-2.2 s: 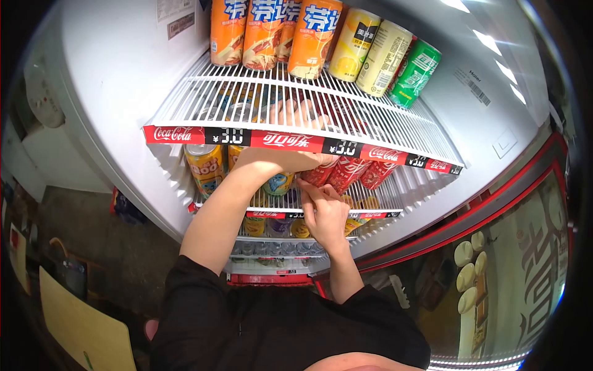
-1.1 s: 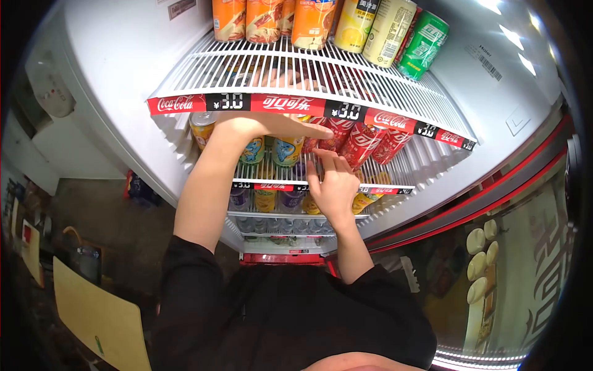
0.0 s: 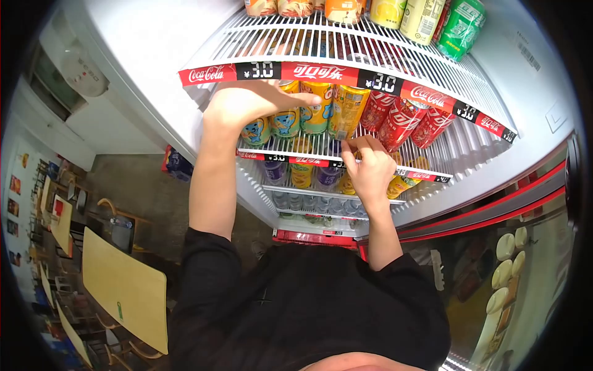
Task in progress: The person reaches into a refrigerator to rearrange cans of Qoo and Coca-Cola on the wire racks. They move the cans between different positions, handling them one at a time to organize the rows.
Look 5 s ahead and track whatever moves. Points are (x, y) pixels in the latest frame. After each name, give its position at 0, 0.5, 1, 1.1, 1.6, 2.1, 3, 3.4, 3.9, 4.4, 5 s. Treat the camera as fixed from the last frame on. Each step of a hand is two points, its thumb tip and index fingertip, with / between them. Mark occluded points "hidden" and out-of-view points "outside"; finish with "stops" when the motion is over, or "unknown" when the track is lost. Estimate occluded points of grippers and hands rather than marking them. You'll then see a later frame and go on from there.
yellow Qoo can: (285, 113) (287, 107) (291, 105) (292, 104) (297, 102) stops
yellow Qoo can: hidden hidden (268, 115) (268, 115) (272, 106) (272, 102) (281, 113) stops
left hand: (315, 109)/(281, 100) (300, 113)/(262, 98) (300, 102)/(263, 86) (302, 101)/(259, 91) (263, 94)/(271, 80) (254, 89)/(286, 79) (298, 104)/(264, 92) (288, 71)/(281, 54) (283, 65)/(275, 49) (283, 68)/(275, 49) (284, 70)/(275, 49)

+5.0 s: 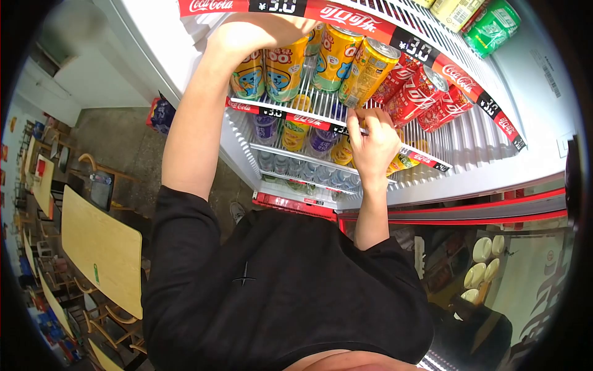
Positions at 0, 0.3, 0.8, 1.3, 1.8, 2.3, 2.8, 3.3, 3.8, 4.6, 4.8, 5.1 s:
left hand: (298, 21)/outside (298, 24)/(290, 0) (303, 28)/outside (314, 22)/outside (341, 22)/outside (341, 23)/(331, 1) (342, 23)/(331, 2) (337, 25)/(327, 4) (330, 29)/(320, 9) (305, 25)/(297, 6) (301, 23)/(293, 6) (310, 22)/(302, 3)

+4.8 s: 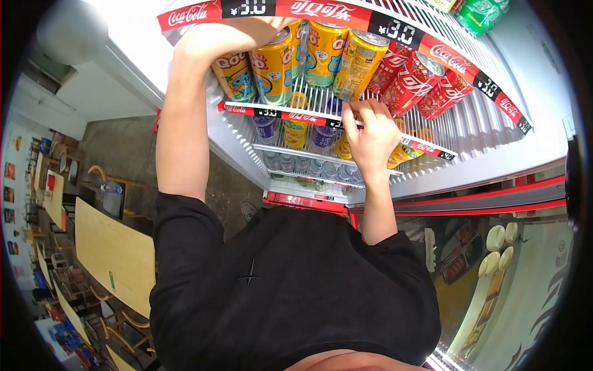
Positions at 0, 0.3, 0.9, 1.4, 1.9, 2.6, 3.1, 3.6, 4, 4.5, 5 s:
yellow Qoo can: (359, 66) (359, 66) (359, 66) (359, 66) (359, 68) (353, 65) (339, 59) (336, 57) (332, 43) stops
yellow Qoo can: (324, 56) (324, 56) (321, 60) (317, 68) (312, 75) stops
left hand: (284, 21)/(276, 4) (292, 18)/(284, 0) (350, 37)/(340, 26) (347, 53)/(328, 39) (355, 46)/(345, 37) (352, 39)/(346, 30) (351, 49)/(339, 44) (358, 51)/(334, 47) (362, 52)/(350, 43) stops
right hand: (345, 107)/(353, 109) (346, 107)/(353, 108) (346, 108)/(353, 109) (345, 106)/(354, 107) (346, 106)/(353, 107) (360, 111)/(370, 83) (361, 111)/(358, 80) (359, 112)/(355, 91) (358, 114)/(353, 98) stops

